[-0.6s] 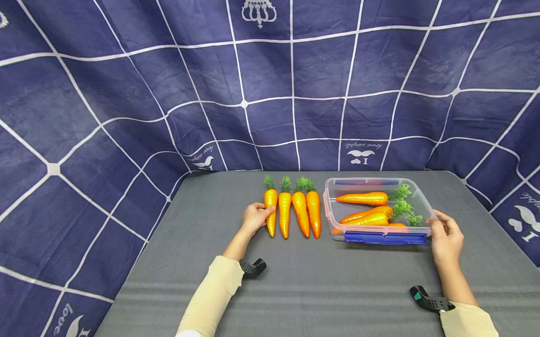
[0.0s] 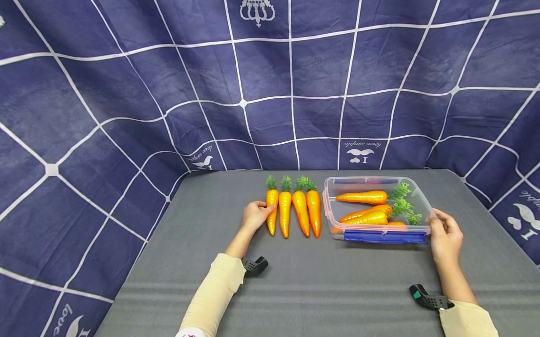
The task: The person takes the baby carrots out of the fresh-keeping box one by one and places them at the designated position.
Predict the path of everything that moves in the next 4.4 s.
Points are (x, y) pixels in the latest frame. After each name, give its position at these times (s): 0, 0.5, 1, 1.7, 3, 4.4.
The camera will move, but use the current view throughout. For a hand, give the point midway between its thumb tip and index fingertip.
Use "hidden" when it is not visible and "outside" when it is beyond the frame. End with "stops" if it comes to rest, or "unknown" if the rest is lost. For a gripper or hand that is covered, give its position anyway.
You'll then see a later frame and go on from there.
orange toy carrot with green top: (370, 219) (370, 219) (370, 219) (370, 219) (375, 218) (362, 191)
left hand: (267, 208) (269, 198) (295, 189) (336, 184) (373, 219) (364, 184)

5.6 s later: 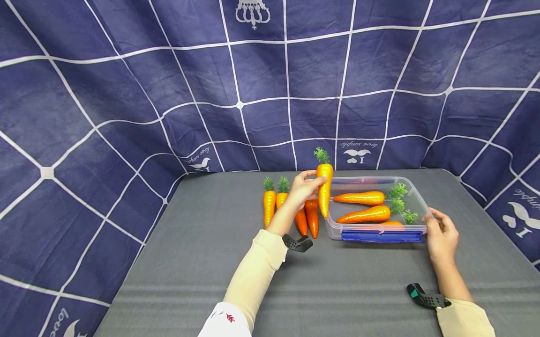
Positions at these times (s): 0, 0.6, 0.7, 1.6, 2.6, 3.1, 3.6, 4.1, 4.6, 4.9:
orange toy carrot with green top: (324, 184) (300, 189) (298, 191) (264, 198) (256, 208) (256, 208) stops
left hand: (322, 176) (297, 181) (294, 182) (259, 191) (251, 201) (249, 201) (253, 190) (277, 182) (295, 180) (305, 180)

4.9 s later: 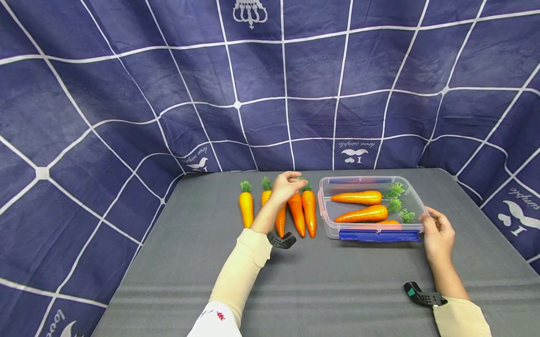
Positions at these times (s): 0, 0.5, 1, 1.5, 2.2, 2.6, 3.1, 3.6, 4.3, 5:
left hand: (303, 179) (318, 181) (332, 184) (342, 186) (357, 193) (362, 198) (362, 203) (362, 210) (361, 218) (362, 214)

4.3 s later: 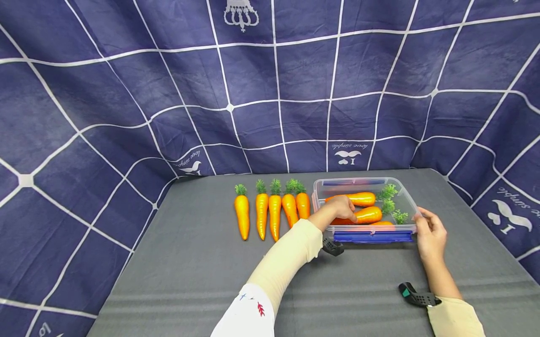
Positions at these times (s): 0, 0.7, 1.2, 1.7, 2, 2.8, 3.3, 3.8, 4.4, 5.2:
orange toy carrot with green top: (364, 216) (365, 217) (365, 216) (366, 211) (366, 206) (365, 194) (358, 189) (350, 185) (342, 183) (331, 184)
left hand: (355, 219) (356, 216) (357, 221) (360, 217) (361, 213) (361, 202) (357, 195) (349, 191) (341, 189) (330, 189)

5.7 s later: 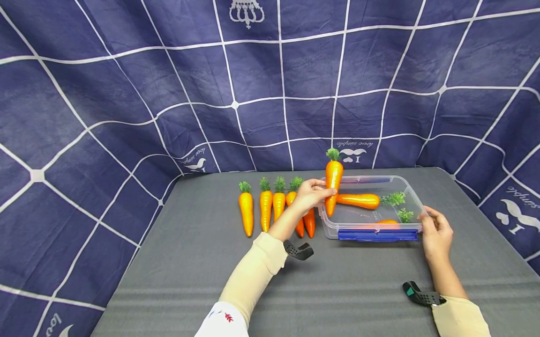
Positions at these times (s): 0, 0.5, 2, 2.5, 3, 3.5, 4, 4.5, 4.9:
orange toy carrot with green top: (332, 183) (330, 186) (313, 189) (305, 192) (297, 193) (291, 195) (287, 197) (280, 200) (276, 200)
left hand: (331, 189) (327, 191) (311, 196) (302, 199) (294, 200) (288, 201) (284, 203) (277, 205) (272, 206)

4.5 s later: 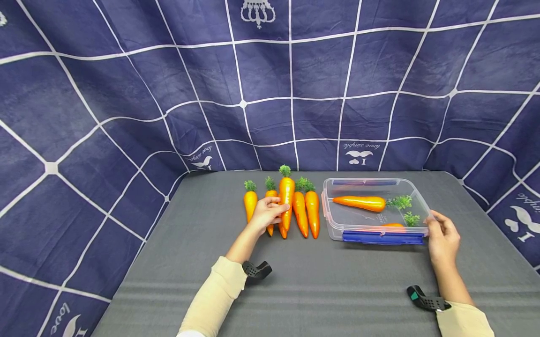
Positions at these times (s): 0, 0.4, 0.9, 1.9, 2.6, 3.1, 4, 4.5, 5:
orange toy carrot with green top: (286, 199) (281, 200) (271, 200) (252, 203) (237, 207) (237, 209) stops
left hand: (283, 205) (277, 206) (267, 206) (248, 209) (234, 213) (232, 215) (236, 216) (235, 215) (235, 203)

